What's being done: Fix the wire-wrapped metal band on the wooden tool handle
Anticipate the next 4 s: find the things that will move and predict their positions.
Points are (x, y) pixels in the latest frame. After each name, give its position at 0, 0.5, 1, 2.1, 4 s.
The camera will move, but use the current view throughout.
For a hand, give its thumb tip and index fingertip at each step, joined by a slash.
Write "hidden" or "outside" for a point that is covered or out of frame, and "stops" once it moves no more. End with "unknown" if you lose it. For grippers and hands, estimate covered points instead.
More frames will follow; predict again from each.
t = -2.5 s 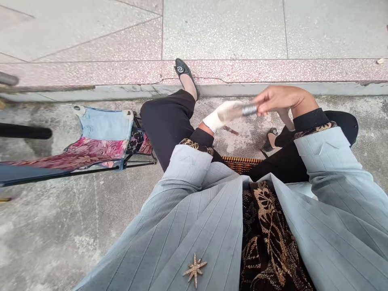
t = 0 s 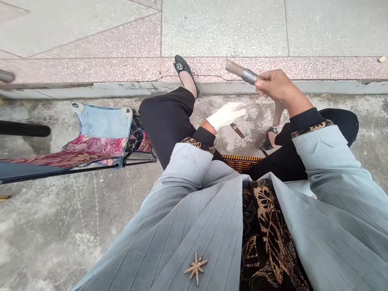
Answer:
wooden handle with wire-wrapped band: (259, 82) (257, 126) (252, 87) (262, 102) (259, 113)
small reddish-brown strip: (237, 130) hidden hidden (221, 131) hidden
right hand: (249, 83)/(256, 89) (261, 126)/(262, 127) (245, 89)/(251, 96) (259, 111)/(257, 107) (254, 105)/(257, 105)

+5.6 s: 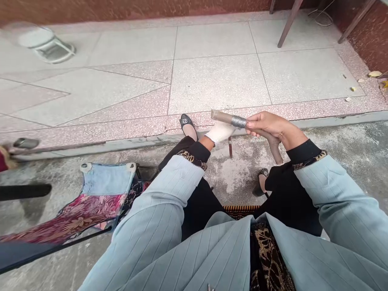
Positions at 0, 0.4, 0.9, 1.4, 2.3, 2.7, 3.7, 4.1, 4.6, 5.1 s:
wooden handle with wire-wrapped band: (249, 125) (258, 124) (264, 117) (254, 147) (244, 110) (240, 134) (243, 141) (242, 133) (241, 127) (244, 143)
coil of thin metal wire: hidden hidden (244, 136) (240, 137) (230, 130) hidden hidden hidden (227, 152) hidden
small reddish-brown strip: hidden hidden (231, 150) (226, 151) (214, 147) (216, 162) (228, 157) (226, 160) (224, 165) (230, 172)
right hand: (244, 127)/(247, 130) (256, 127)/(257, 129) (258, 118)/(264, 124) (252, 152)/(256, 151) (239, 115)/(239, 115) (239, 138)/(240, 136) (243, 143)/(243, 142) (238, 140)/(232, 136) (237, 127)/(240, 128) (244, 146)/(242, 145)

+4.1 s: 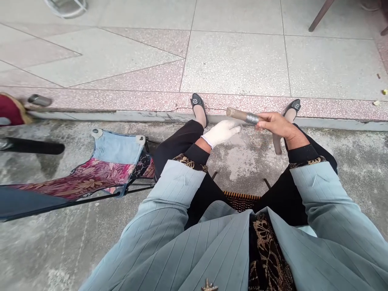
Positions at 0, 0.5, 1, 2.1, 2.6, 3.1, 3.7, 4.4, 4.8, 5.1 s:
wooden handle with wire-wrapped band: (259, 121) (260, 115) (256, 133) (259, 115) (257, 139) (256, 124) (254, 148) (257, 133) (256, 147) (263, 117)
coil of thin metal wire: hidden (239, 139) hidden (241, 141) (237, 129) (240, 135) (236, 133) (238, 138) (231, 128) (241, 138)
small reddish-brown strip: (237, 147) (234, 151) (238, 160) (238, 151) (238, 157) (238, 162) (243, 168) (231, 157) (229, 152) (233, 155)
left hand: (241, 129)/(240, 134) (247, 140)/(246, 145) (240, 134)/(237, 139) (245, 141)/(242, 146) (243, 130)/(242, 134) (245, 137)/(240, 141) (241, 137)/(240, 140) (244, 146)/(240, 149) (238, 130)/(235, 134) (248, 138)/(244, 142)
right hand: (254, 128)/(247, 123) (257, 113)/(257, 116) (256, 136)/(253, 135) (255, 110)/(256, 114) (259, 143)/(255, 142) (252, 128)/(248, 127) (255, 151)/(251, 151) (257, 136)/(258, 135) (256, 153)/(252, 152) (259, 119)/(259, 120)

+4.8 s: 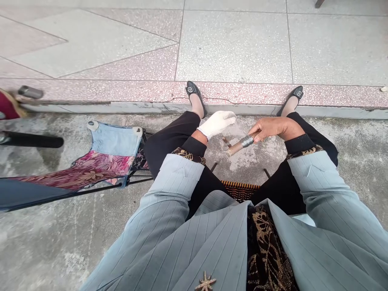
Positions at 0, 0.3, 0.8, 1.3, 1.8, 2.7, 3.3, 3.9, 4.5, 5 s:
wooden handle with wire-wrapped band: (255, 137) (262, 105) (259, 134) (256, 119) (260, 112) (261, 105) (260, 107) (260, 107) (253, 112) (252, 110)
coil of thin metal wire: (229, 118) (239, 127) (240, 132) (239, 126) (238, 120) (234, 114) (237, 116) (235, 118) (237, 124) (232, 120)
small reddish-brown strip: (227, 142) (232, 145) (233, 145) (235, 145) (237, 144) (235, 134) (237, 135) (237, 137) (236, 139) (234, 139)
left hand: (236, 120)/(234, 124) (247, 127)/(243, 132) (250, 132)/(245, 138) unknown
right hand: (255, 143)/(250, 142) (257, 107)/(258, 109) (261, 136)/(262, 137) (253, 122)/(243, 118) (260, 113)/(250, 110) (259, 94)/(257, 104) (255, 96)/(255, 103) (256, 95)/(253, 101) (246, 109)/(243, 107) (245, 101)/(245, 103)

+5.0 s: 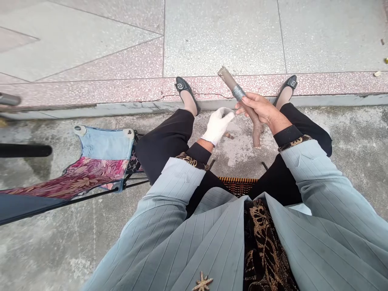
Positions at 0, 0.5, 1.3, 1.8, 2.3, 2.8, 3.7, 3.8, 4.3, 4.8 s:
wooden handle with wire-wrapped band: (245, 103) (242, 106) (243, 108) (242, 109) (241, 109) (238, 113) (244, 114) stops
left hand: (234, 114)/(233, 115) (235, 119)/(233, 115) (229, 116)/(230, 113) (228, 117)/(228, 113) (228, 114)/(224, 114) (230, 116)/(224, 114) (233, 117)/(230, 110) (233, 117)/(230, 110) (237, 122)/(235, 112) (235, 121)/(234, 117)
right hand: (237, 94)/(237, 97) (233, 98)/(235, 101) (235, 95)/(237, 102) (233, 97)/(235, 104) (233, 98)/(234, 104) (229, 108)/(231, 109) (239, 107)/(235, 108) (239, 106)/(235, 107) (236, 102)/(236, 106) (237, 101)/(237, 105)

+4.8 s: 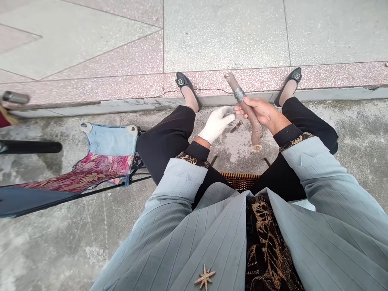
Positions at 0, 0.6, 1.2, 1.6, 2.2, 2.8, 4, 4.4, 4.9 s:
wooden handle with wire-wrapped band: (246, 107) (246, 109) (252, 106) (254, 100) (250, 95) (252, 95) (253, 109) (253, 97) (266, 88)
coil of thin metal wire: (227, 114) (228, 114) (222, 111) (228, 115) (224, 114) (228, 118) (226, 112) (232, 106) (233, 107)
small reddish-brown strip: (236, 127) (236, 128) (234, 128) (232, 129) (236, 131) (236, 134) (232, 127) (231, 129) (229, 132)
left hand: (236, 116)/(236, 112) (236, 117)/(236, 113) (230, 110)/(228, 110) (234, 107)/(237, 112) (232, 106)/(232, 108) (240, 117)/(238, 121) (240, 110)/(236, 112) (236, 98)/(239, 107) (241, 104)/(241, 108)
right hand: (239, 95)/(238, 100) (242, 99)/(238, 102) (251, 97)/(247, 98) (247, 84)/(249, 91) (242, 85)/(241, 88) (245, 83)/(247, 88) (246, 116)/(236, 107) (248, 94)/(243, 95) (263, 80)/(262, 85)

